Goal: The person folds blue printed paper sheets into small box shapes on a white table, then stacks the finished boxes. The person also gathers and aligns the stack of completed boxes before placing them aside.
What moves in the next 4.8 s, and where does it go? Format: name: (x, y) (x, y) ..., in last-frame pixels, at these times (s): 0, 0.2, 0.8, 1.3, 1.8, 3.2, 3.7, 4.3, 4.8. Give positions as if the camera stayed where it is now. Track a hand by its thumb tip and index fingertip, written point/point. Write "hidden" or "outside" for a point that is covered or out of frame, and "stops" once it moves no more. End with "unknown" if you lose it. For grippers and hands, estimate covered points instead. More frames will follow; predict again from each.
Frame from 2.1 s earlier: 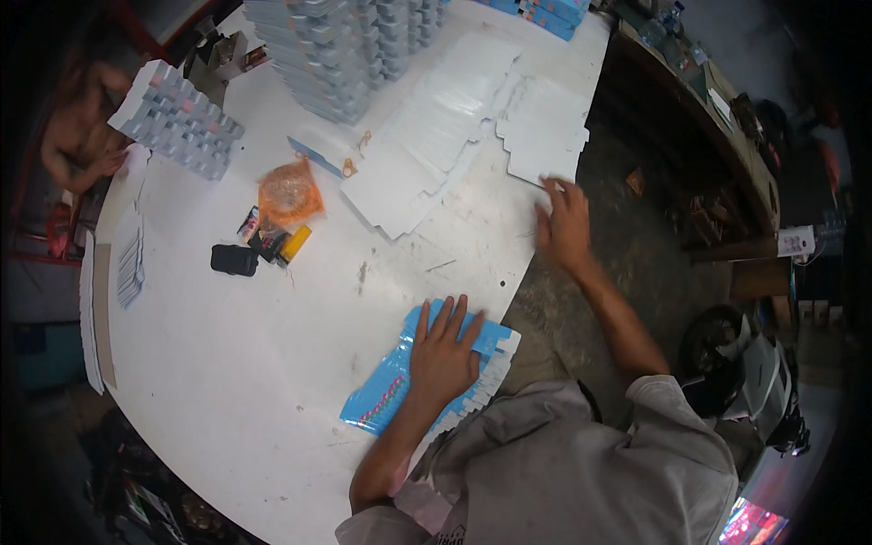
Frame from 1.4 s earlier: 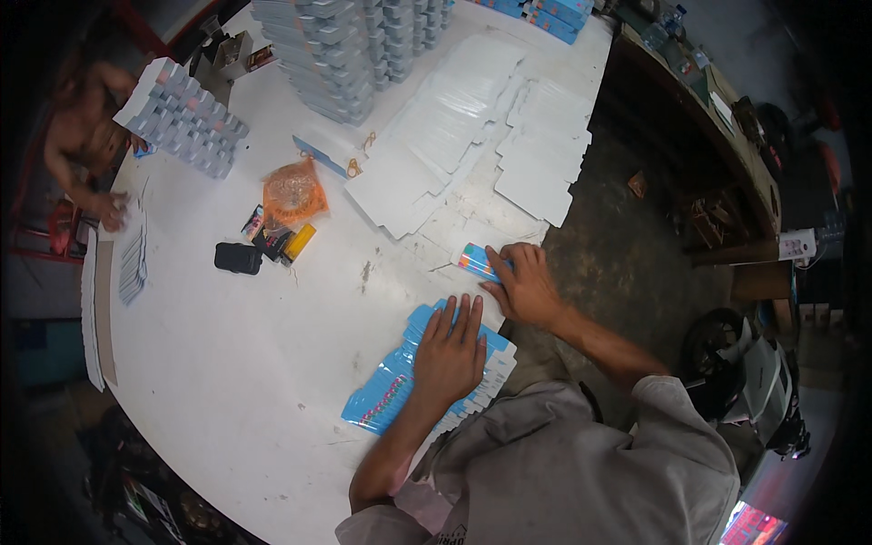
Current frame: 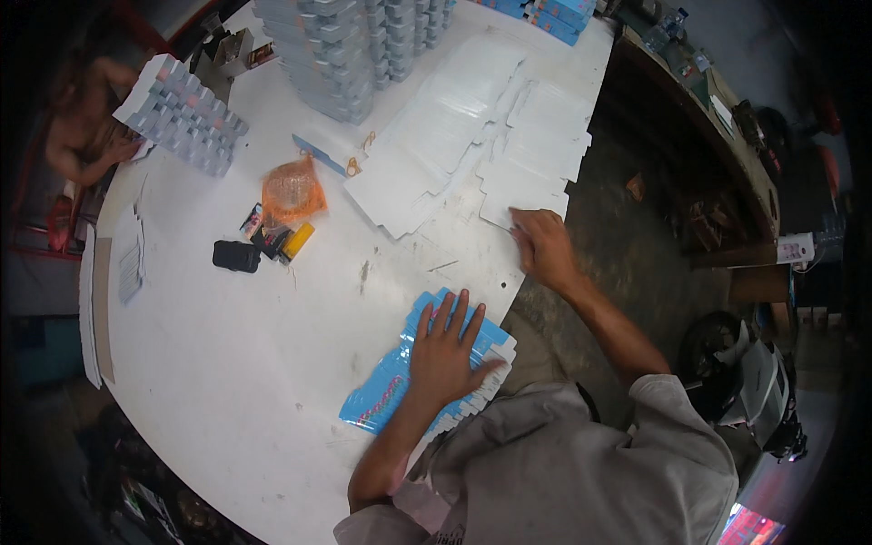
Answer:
blue and white box sheet: (518, 202) (517, 205) (458, 312) hidden hidden hidden hidden hidden hidden
blue and white box sheet: hidden hidden (507, 243) (507, 243) (489, 270) hidden hidden hidden hidden
blue and white box sheet: hidden hidden hidden hidden hidden hidden (521, 212) (487, 267) (463, 319)
right hand: (518, 238)/(513, 210) (513, 233)/(510, 210) (490, 314)/(479, 302) (501, 294)/(496, 278) (506, 281)/(500, 253) (496, 279)/(486, 253) (529, 218)/(526, 197) (515, 266)/(511, 259) (484, 317)/(479, 304)

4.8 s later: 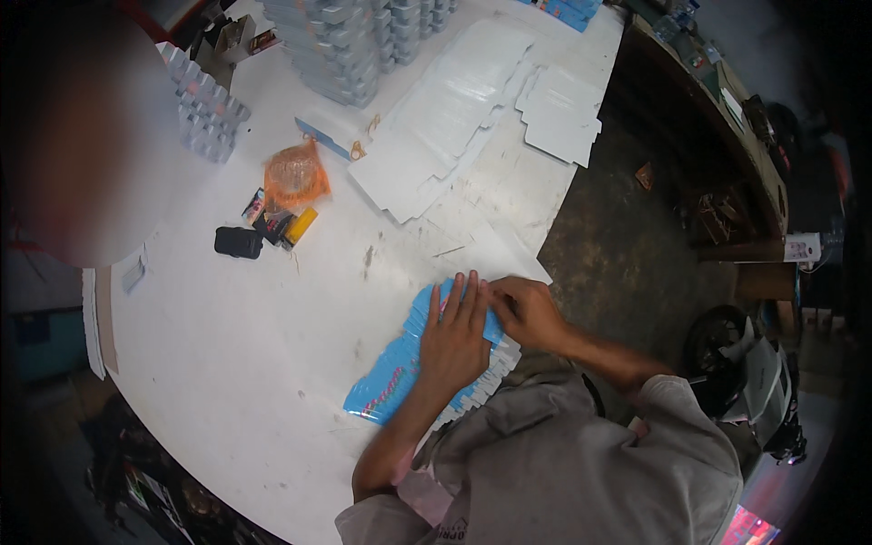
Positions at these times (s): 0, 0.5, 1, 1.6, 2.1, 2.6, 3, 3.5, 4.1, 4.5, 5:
small pile of flat white box sheets: (560, 116) (560, 116) (562, 107) (537, 179) (532, 188) stops
blue and white box sheet: hidden hidden hidden hidden hidden (473, 259) (465, 281) (463, 287) hidden hidden hidden
blue and white box sheet: hidden hidden hidden hidden hidden hidden hidden hidden (501, 241) (468, 280) hidden
left hand: (483, 340)/(482, 286) (491, 327)/(477, 289) (500, 337)/(478, 291) (490, 332)/(481, 295) (481, 323)/(470, 283) (496, 333)/(475, 290) (465, 343)/(453, 314) (454, 343)/(447, 311) (475, 342)/(454, 311) (466, 342)/(456, 315) (476, 350)/(459, 308)
right hand: (492, 304)/(486, 291) (507, 266)/(500, 239) (529, 150)/(541, 131) (524, 180)/(543, 116) (501, 280)/(493, 251) (494, 277)/(498, 253) (479, 311)/(480, 277) (473, 300)/(467, 273) (492, 284)/(490, 257) (482, 301)/(476, 273) (514, 248)/(515, 220)

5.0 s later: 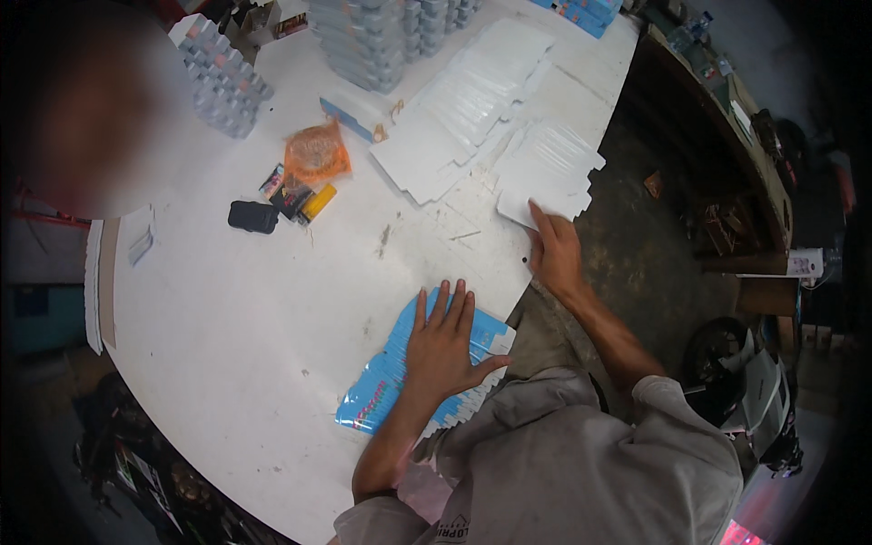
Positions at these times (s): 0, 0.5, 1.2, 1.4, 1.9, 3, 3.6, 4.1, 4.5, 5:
blue and white box sheet: hidden hidden (528, 205) (496, 245) hidden hidden hidden hidden hidden hidden
blue and white box sheet: hidden hidden hidden hidden hidden hidden hidden (494, 251) (487, 301) hidden
left hand: (485, 336)/(470, 293) (476, 334)/(470, 295) (476, 340)/(473, 291) (483, 336)/(474, 294) (487, 336)/(478, 298) (484, 344)/(476, 296) (490, 340)/(483, 291) (487, 339)/(474, 293) (492, 345)/(478, 290) (492, 348)/(495, 299)
right hand: (525, 239)/(528, 210) (505, 268)/(502, 245) (514, 246)/(518, 217) (498, 268)/(497, 236) (521, 241)/(518, 215) (502, 322)/(494, 303) (493, 316)/(486, 299) (499, 270)/(496, 244) (496, 311)/(492, 301) (493, 326)/(487, 318)

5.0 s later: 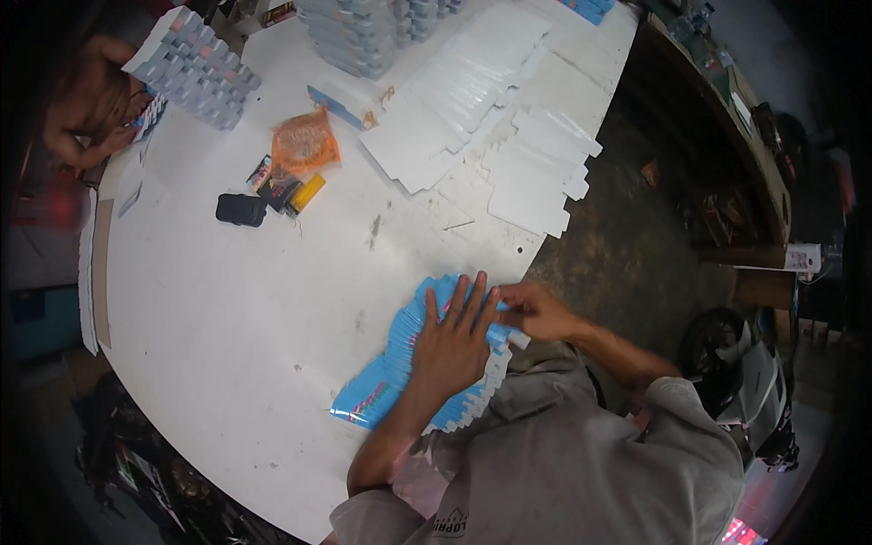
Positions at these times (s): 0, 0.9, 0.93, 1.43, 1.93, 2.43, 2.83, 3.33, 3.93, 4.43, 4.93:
blue and white box sheet: hidden hidden hidden hidden (504, 225) (481, 303) hidden hidden hidden hidden hidden
blue and white box sheet: hidden hidden hidden hidden hidden hidden hidden hidden (478, 299) (474, 267) (475, 267)
left hand: (487, 338)/(490, 289) (493, 336)/(485, 290) (493, 336)/(483, 290) (485, 330)/(481, 283) (490, 324)/(482, 289) (475, 335)/(479, 282) (498, 330)/(480, 283) (496, 324)/(485, 288) (502, 330)/(468, 278) (497, 329)/(476, 279) (497, 327)/(475, 281)
right hand: (488, 316)/(481, 308) (496, 293)/(485, 265) (507, 271)/(498, 244) (486, 307)/(480, 279) (512, 229)/(509, 205) (485, 302)/(483, 298) (508, 272)/(513, 224) (519, 247)/(516, 219) (492, 308)/(491, 296) (496, 298)/(489, 271) (496, 294)/(489, 268)

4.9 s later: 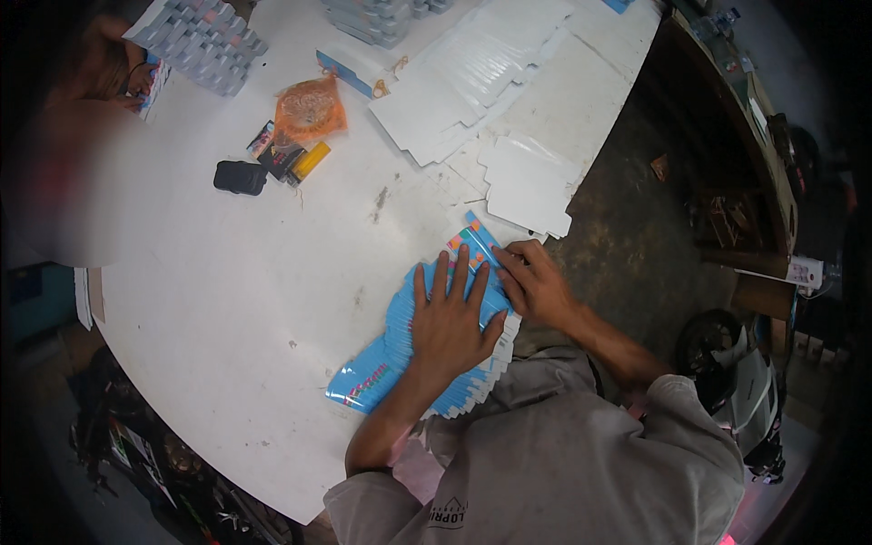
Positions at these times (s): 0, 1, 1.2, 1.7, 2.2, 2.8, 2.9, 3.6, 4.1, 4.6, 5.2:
blue and white box sheet: (482, 248) (485, 246) (484, 287) hidden hidden hidden hidden hidden hidden hidden hidden
blue and white box sheet: (527, 199) (527, 199) (527, 199) (524, 195) (493, 226) (488, 233) (487, 233) hidden hidden hidden hidden
blue and white box sheet: hidden hidden hidden hidden hidden hidden hidden (523, 197) (482, 229) (482, 288) hidden
blue and white box sheet: hidden hidden hidden hidden hidden hidden hidden hidden (519, 204) (519, 204) (489, 223)
left hand: (501, 311)/(481, 262) (485, 303)/(470, 250) (487, 316)/(475, 260) (497, 306)/(475, 263) (492, 302)/(475, 265) (485, 301)/(473, 257) (484, 302)/(473, 252) (518, 331)/(471, 261) (484, 304)/(471, 257) (476, 317)/(477, 263) (485, 307)/(482, 259)
right hand: (502, 277)/(497, 250) (504, 275)/(495, 237) (498, 281)/(484, 260) (523, 231)/(518, 210) (493, 254)/(491, 232) (495, 245)/(494, 219) (494, 253)/(492, 230) (522, 231)/(522, 209) (494, 243)/(492, 221) (495, 269)/(500, 235) (508, 244)/(506, 223)

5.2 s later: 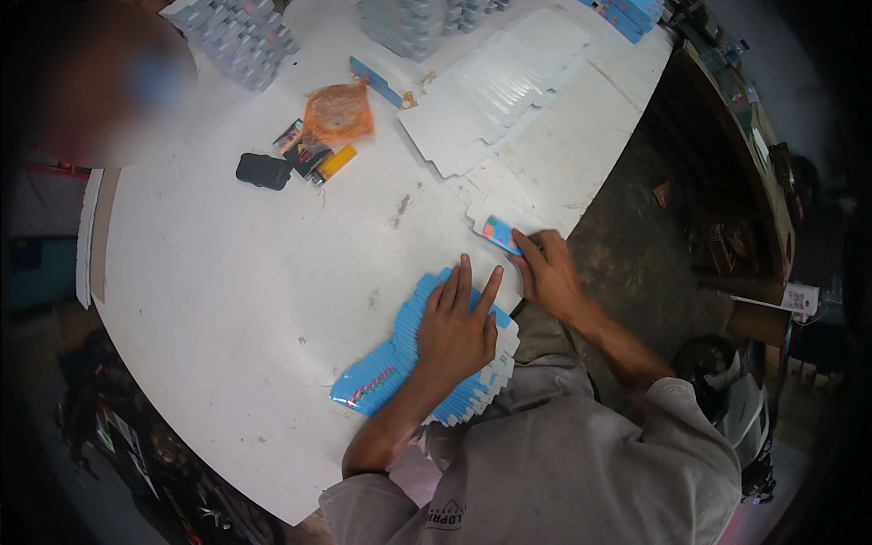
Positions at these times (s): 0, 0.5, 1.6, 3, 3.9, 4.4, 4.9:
stack of folded blue boxes: (418, 350) (417, 354) (421, 363) (418, 328) (416, 329) (436, 337) (425, 334)
left hand: (493, 317)/(493, 270) (496, 336)/(480, 292) (442, 369)/(368, 351) (450, 337)/(365, 331) (443, 358)/(385, 298) (466, 362)/(413, 298) (323, 315)/(392, 298)
right hand: (518, 259)/(517, 238) (480, 304)/(460, 257) (432, 354)/(407, 301) (469, 282)/(409, 263) (446, 354)/(415, 308) (448, 343)/(422, 285) (419, 402)/(376, 363)

